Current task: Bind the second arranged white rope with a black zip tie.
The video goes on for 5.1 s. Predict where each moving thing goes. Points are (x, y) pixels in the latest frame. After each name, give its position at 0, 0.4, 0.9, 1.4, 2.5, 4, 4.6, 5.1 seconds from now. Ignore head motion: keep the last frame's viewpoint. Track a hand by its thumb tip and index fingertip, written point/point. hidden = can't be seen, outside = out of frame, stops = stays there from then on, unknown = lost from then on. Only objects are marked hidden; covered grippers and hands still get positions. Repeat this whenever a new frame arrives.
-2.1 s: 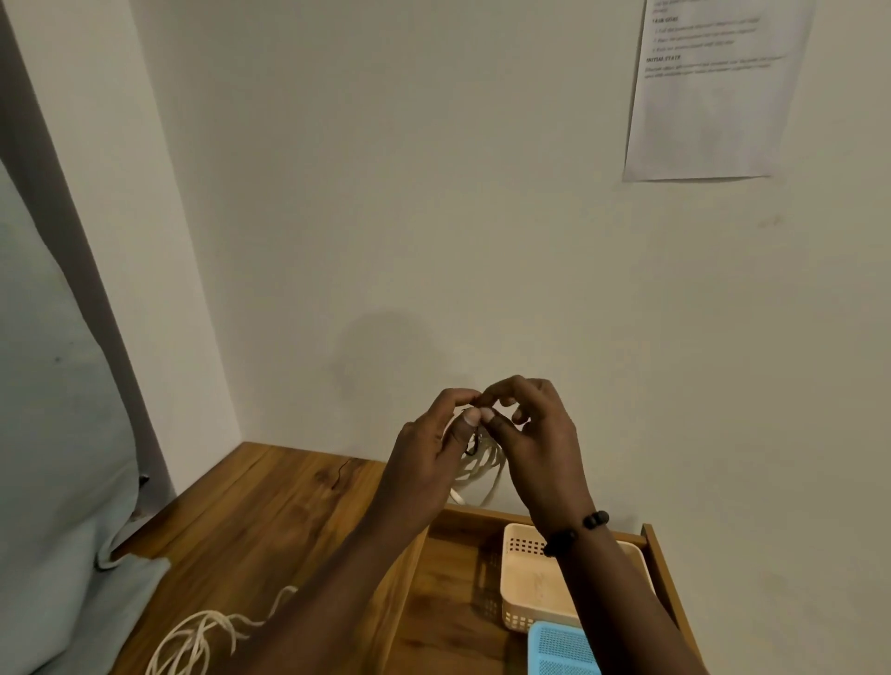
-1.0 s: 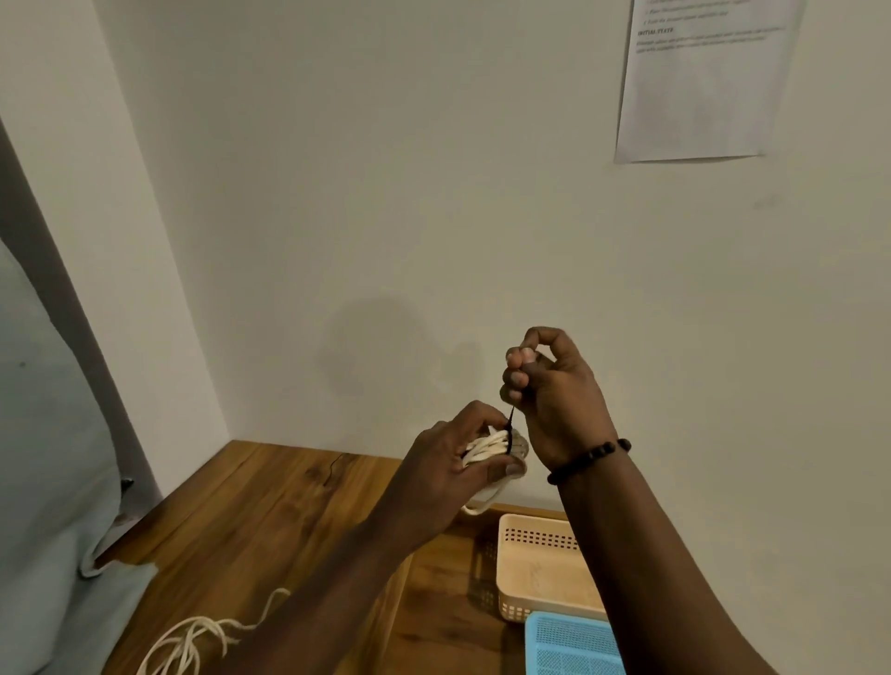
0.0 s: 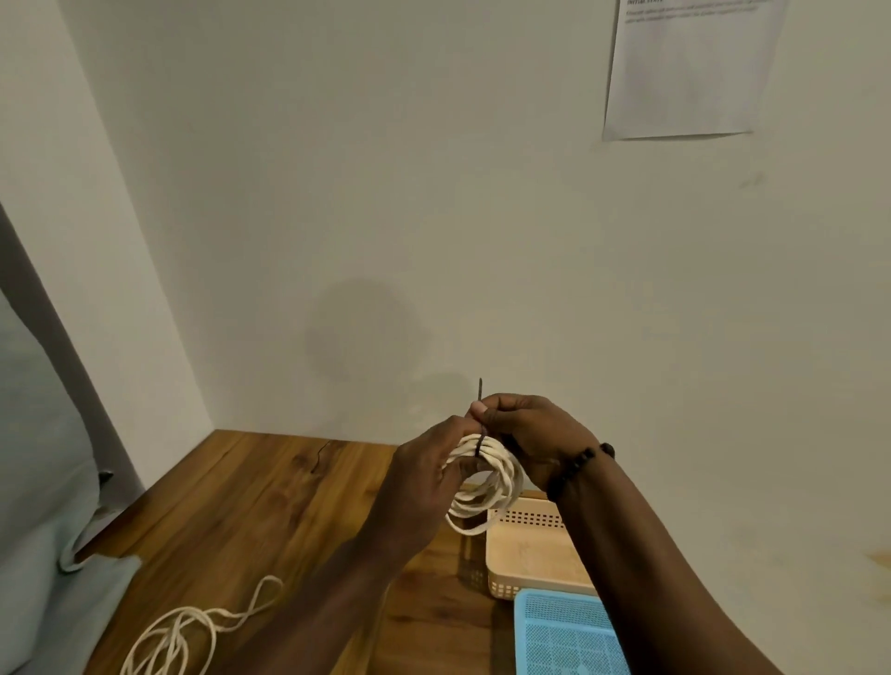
white rope: (484, 482) (479, 477) (454, 475) (465, 479) (488, 463) (490, 466) (495, 475) (500, 468)
black zip tie: (480, 436) (479, 437) (453, 438) (464, 434) (492, 420) (502, 425) (502, 437) (495, 429)
left hand: (480, 457)/(489, 428) (492, 453)/(483, 435) (468, 444)/(445, 431) (472, 443)/(462, 430) (489, 441)/(481, 410) (498, 448)/(497, 423) (490, 457)/(491, 436) (484, 439)/(484, 425)
right hand: (472, 408)/(464, 425) (503, 405)/(499, 415) (463, 476)/(465, 465) (474, 462)/(471, 464) (513, 427)/(516, 408) (505, 454)/(512, 426) (516, 439)/(515, 436) (543, 433)/(544, 404)

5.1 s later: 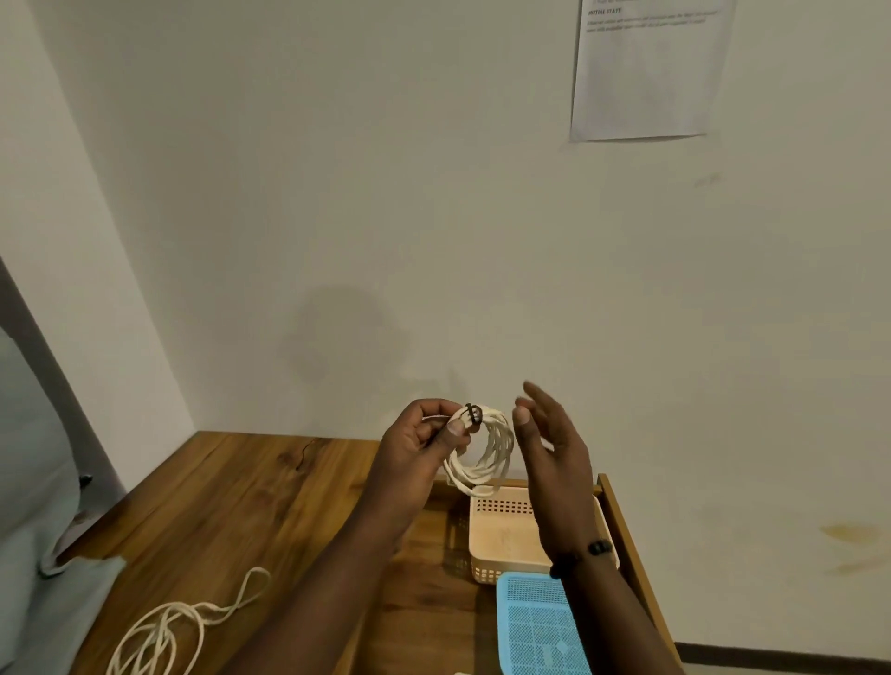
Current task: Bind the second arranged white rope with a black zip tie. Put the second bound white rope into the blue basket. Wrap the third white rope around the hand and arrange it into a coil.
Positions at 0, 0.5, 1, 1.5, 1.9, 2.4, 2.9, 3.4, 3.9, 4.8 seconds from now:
white rope: (477, 450) (541, 549) (583, 613) (586, 619) stops
black zip tie: (473, 415) (529, 521) (568, 599) (570, 608) stops
white rope: (161, 635) (161, 635) (161, 635) (161, 635) (161, 635) (181, 637) (213, 607) (304, 539) (452, 446) (365, 410)
left hand: (461, 423)/(461, 409) (516, 537)/(524, 526) (563, 623)/(570, 615) (558, 632)/(565, 623) (472, 600)/(480, 592) (202, 670)/(172, 642) (206, 601)/(182, 574) (254, 483)/(246, 504) (335, 468)/(321, 516) (312, 334)/(336, 333)
right hand: (515, 414)/(518, 389) (568, 534)/(579, 536) (608, 612)/(603, 600) (609, 634)/(610, 615) (491, 620)/(499, 621) (282, 633)/(286, 598) (230, 551)/(219, 555) (303, 433)/(314, 456) (533, 364)/(516, 385) (405, 429)/(386, 447)

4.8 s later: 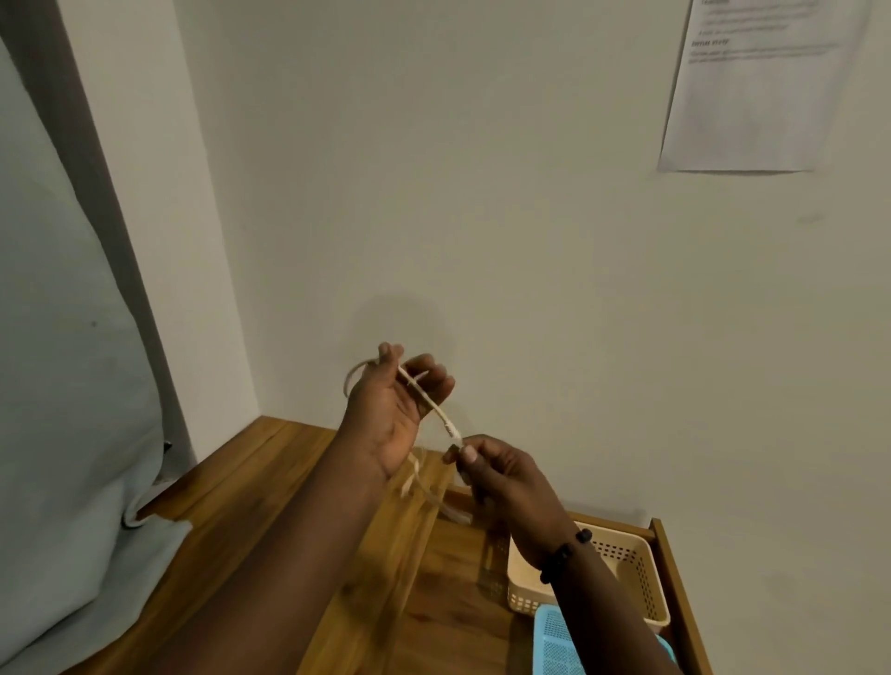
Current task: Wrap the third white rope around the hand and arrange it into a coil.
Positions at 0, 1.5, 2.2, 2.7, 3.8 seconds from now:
white rope: (422, 418) (550, 434) (529, 508) (494, 494) (558, 436)
left hand: (391, 340)/(413, 341) (573, 422)/(544, 479) (520, 484)/(487, 515) (509, 397)/(500, 417) (590, 436)/(609, 507)
right hand: (470, 442)/(448, 457) (521, 389)/(536, 404) (523, 521)/(520, 489) (517, 406)/(488, 406) unknown

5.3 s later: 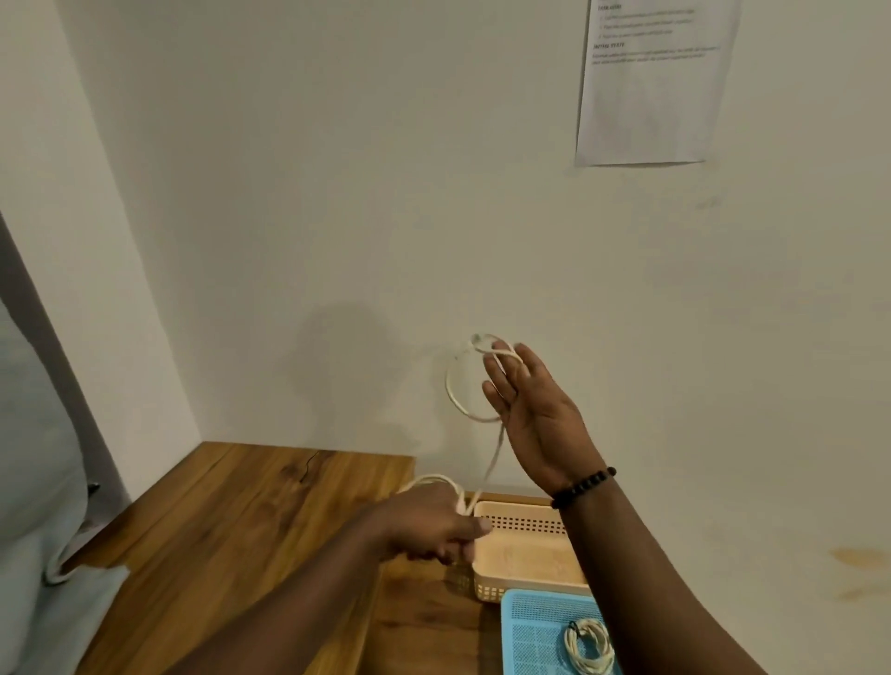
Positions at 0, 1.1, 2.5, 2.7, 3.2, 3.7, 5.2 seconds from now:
white rope: (466, 466) (461, 444) (535, 446) (425, 358) (461, 479) (450, 438) (301, 543)
left hand: (495, 514)/(475, 554) (435, 329)/(452, 357) (582, 465)/(564, 519) (466, 336)/(470, 385) (460, 409)/(500, 454) (459, 402)/(457, 455) (278, 521)/(292, 528)
right hand: (520, 371)/(514, 350) (434, 413)/(409, 407) (498, 378)/(455, 398) (407, 523)/(418, 568) (477, 432)/(466, 434) (482, 429)/(441, 417) (331, 512)/(338, 515)

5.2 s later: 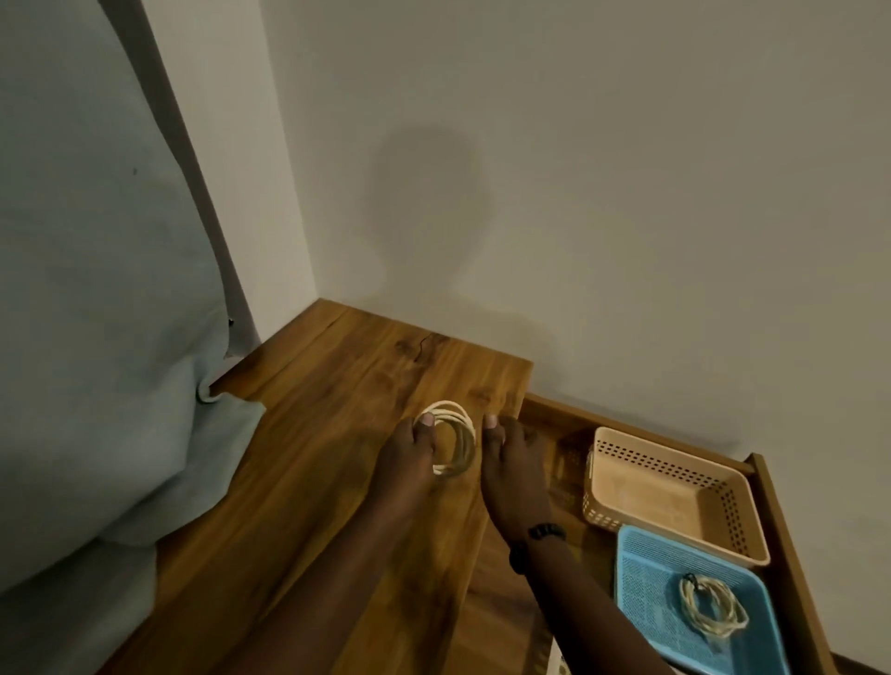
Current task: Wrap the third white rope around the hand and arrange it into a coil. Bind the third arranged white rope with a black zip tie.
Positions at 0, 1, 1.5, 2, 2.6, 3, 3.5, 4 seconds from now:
white rope: (445, 437) (386, 397) (382, 433) (371, 415) (502, 383) (589, 362) (622, 372) (679, 361)
black zip tie: (422, 347) (422, 347) (413, 404) (417, 398) (499, 354) (577, 312) (632, 309) (667, 290)
left hand: (427, 410)/(434, 417) (371, 376)/(372, 388) (365, 409)/(366, 420) (357, 393)/(357, 397) (479, 358)/(467, 355) (573, 331)/(567, 326) (611, 325)/(602, 312) (650, 309)/(650, 302)
right hand: (489, 418)/(485, 417) (407, 394)/(410, 374) (429, 415)/(426, 406) (429, 421)/(424, 422) (487, 387)/(480, 387) (590, 366)/(577, 364) (671, 341)/(692, 321) (664, 367)/(658, 350)

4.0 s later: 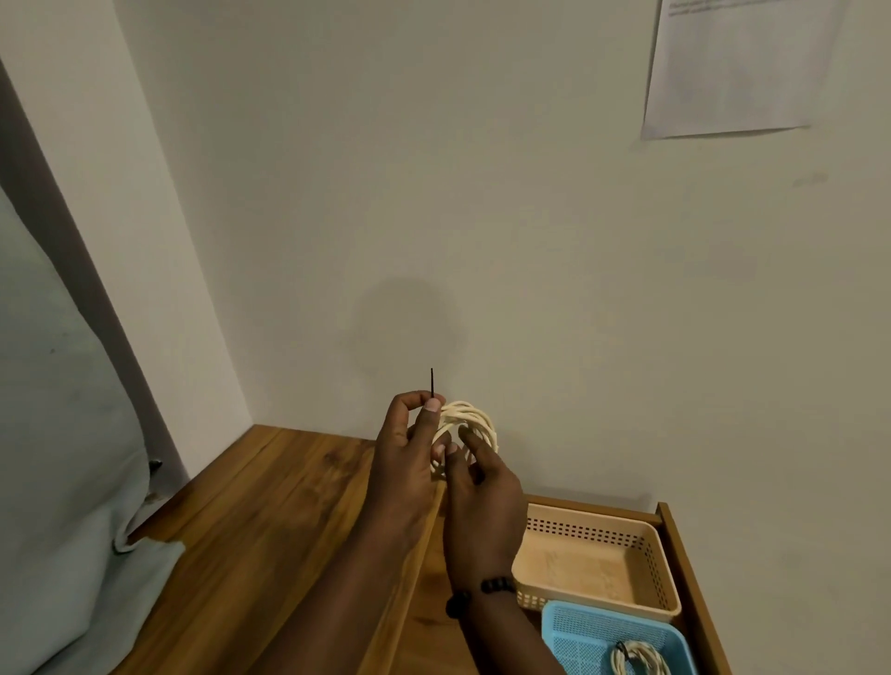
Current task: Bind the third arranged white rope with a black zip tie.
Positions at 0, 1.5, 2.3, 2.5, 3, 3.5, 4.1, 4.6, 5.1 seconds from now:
white rope: (464, 434) (434, 452) (449, 465) (450, 474) (449, 481) (451, 474) stops
black zip tie: (432, 385) (428, 405) (449, 405) (458, 421) (445, 420) (454, 414) stops
left hand: (432, 400)/(438, 394) (426, 417)/(434, 414) (449, 414)/(450, 403) (450, 423)/(451, 413) (441, 429)/(444, 416) (449, 421)/(446, 413) stops
right hand: (459, 441)/(461, 427) (450, 440)/(446, 422) (462, 421)/(472, 405) (466, 423)/(475, 410) (460, 438)/(479, 420) (467, 415)/(483, 408) stops

